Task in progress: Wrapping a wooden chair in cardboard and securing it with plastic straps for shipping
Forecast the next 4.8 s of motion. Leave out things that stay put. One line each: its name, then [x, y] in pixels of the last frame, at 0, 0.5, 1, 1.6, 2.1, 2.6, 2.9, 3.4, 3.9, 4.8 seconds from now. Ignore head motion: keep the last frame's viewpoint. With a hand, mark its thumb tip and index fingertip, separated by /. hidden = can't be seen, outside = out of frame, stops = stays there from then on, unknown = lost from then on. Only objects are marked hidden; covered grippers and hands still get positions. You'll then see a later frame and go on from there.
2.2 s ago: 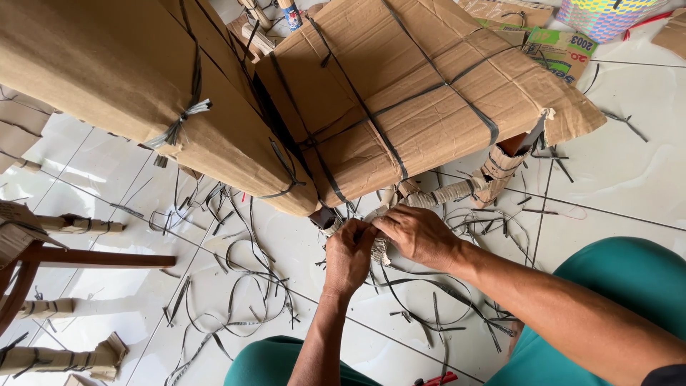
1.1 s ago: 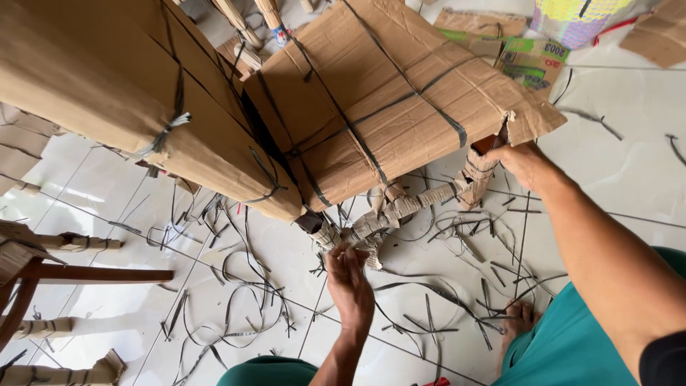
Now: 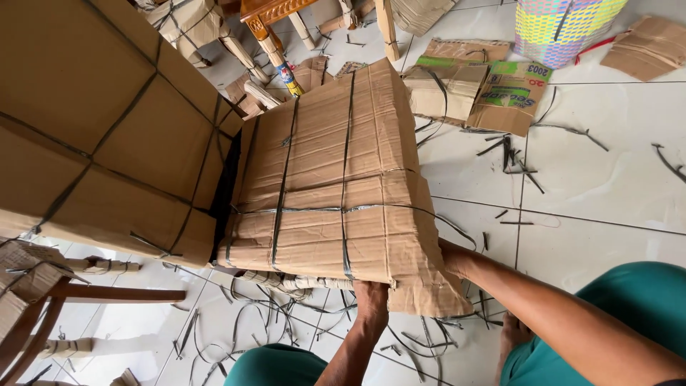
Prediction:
cardboard-wrapped wooden chair: [263, 182] [249, 183] [229, 204] [238, 193] stops
black plastic strap: [434, 217] [434, 217] [434, 217] [371, 293] [380, 311] [381, 304] [390, 285] [417, 296] [399, 384] [369, 318]
left hand: [383, 264]/[390, 269] [427, 292]/[406, 260] outside/[363, 385] [348, 302]/[327, 264] [366, 295]/[337, 263] [346, 297]/[339, 276] [341, 292]/[332, 282] [350, 304]/[343, 295] [365, 323]/[364, 299] [357, 305]/[360, 291]
right hand: [419, 261]/[415, 241] [412, 271]/[407, 258] [352, 331]/[349, 328] [380, 303]/[358, 299] [390, 303]/[375, 315] [388, 295]/[394, 319] [395, 284]/[402, 306] [431, 290]/[441, 314] outside [370, 284]/[371, 265]

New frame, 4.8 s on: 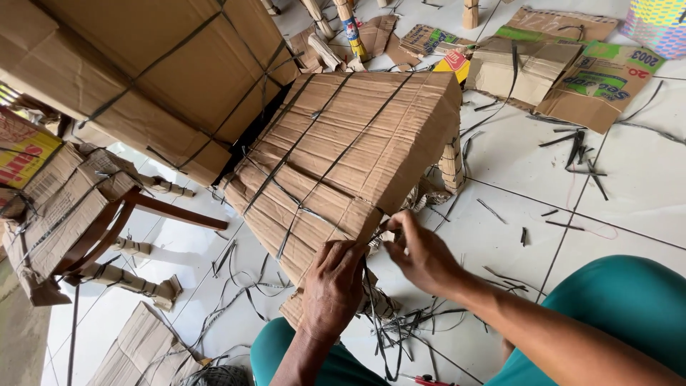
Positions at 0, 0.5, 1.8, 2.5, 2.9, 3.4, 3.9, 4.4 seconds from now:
black plastic strap: [370, 268] [386, 203] [369, 249] [358, 255] [355, 247] [380, 254] [421, 229] [382, 240]
left hand: [364, 257]/[369, 245] [360, 256]/[361, 244] [366, 260]/[370, 249] [343, 228]/[351, 227] [348, 219]/[357, 239] [381, 222]/[371, 228] [379, 248]/[375, 250] [363, 220]/[363, 229]
right hand: [386, 246]/[391, 229] [419, 207]/[406, 228] [379, 255]/[364, 246] [382, 272]/[379, 271] [399, 239]/[399, 270] [398, 257]/[395, 280] [432, 222]/[422, 245] [428, 273]/[420, 253]

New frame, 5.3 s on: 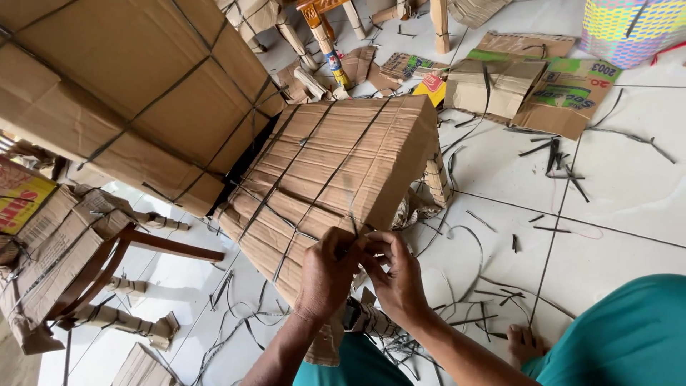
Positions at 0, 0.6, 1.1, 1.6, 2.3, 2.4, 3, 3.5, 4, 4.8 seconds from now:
black plastic strap: [358, 238] [354, 260] [366, 265] [367, 270] [364, 265] [369, 268] [375, 251] [368, 247] [368, 246] [353, 261]
left hand: [362, 246]/[357, 247] [352, 266]/[345, 230] [364, 289]/[363, 258] [372, 278]/[365, 269] [343, 244]/[349, 269] [340, 236]/[343, 259] [364, 265]/[368, 261] [358, 256]/[356, 259] [360, 257]/[363, 244] [352, 265]/[350, 255]
right hand: [360, 265]/[365, 238] [369, 261]/[360, 265] [374, 267]/[368, 273] [375, 268]/[371, 274] [432, 237]/[423, 258] [422, 235]/[421, 255] [389, 231]/[389, 241] [375, 265]/[374, 265] [381, 240]/[378, 238] [357, 265]/[356, 260]

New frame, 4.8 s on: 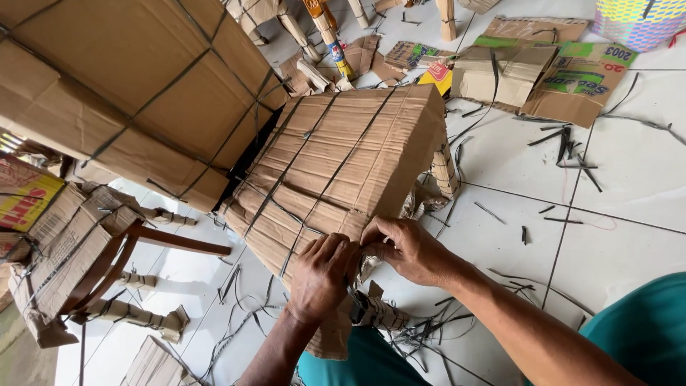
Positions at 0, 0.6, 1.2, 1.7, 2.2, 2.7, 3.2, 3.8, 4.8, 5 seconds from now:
black plastic strap: [361, 249] [362, 250] [363, 256] [380, 249] [361, 254] [361, 254] [361, 254] [362, 252] [387, 247] [386, 252]
red utility knife: outside outside outside outside outside outside [471, 260] [474, 245] [478, 238] [481, 217]
left hand: [359, 254]/[357, 244] [364, 260]/[360, 252] [331, 259]/[327, 261] [335, 284]/[332, 275] [370, 330]/[372, 337] [378, 300]/[348, 271] [382, 301]/[351, 283] [389, 275]/[344, 257] [376, 255]/[385, 263] [357, 270]/[386, 287]
right hand: [364, 253]/[363, 248] [373, 251]/[371, 244] [391, 272]/[396, 283] [427, 267]/[434, 269] outside outside/[463, 371] [483, 284]/[475, 273] [477, 266]/[473, 268] [488, 255]/[465, 243] [496, 238]/[481, 223]

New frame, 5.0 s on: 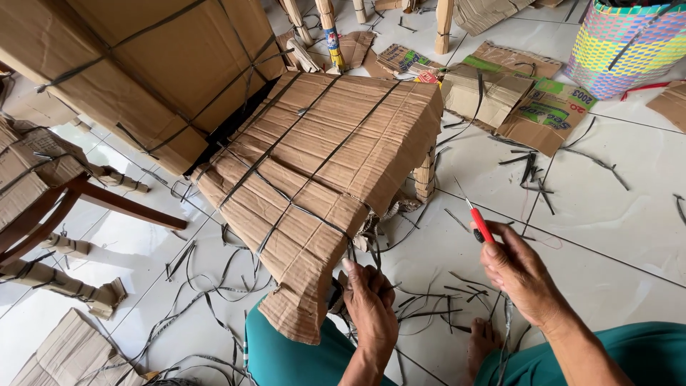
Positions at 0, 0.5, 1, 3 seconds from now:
black plastic strap: [362, 249] [369, 253] [369, 249] [349, 236]
red utility knife: [480, 225] [439, 253] [390, 242] [433, 378]
left hand: [343, 263]/[369, 283] [367, 262]/[376, 287] [369, 266]/[376, 286] unknown
right hand: [485, 247]/[470, 231] [454, 265]/[438, 249] [405, 241]/[405, 234] [471, 325]/[466, 323]

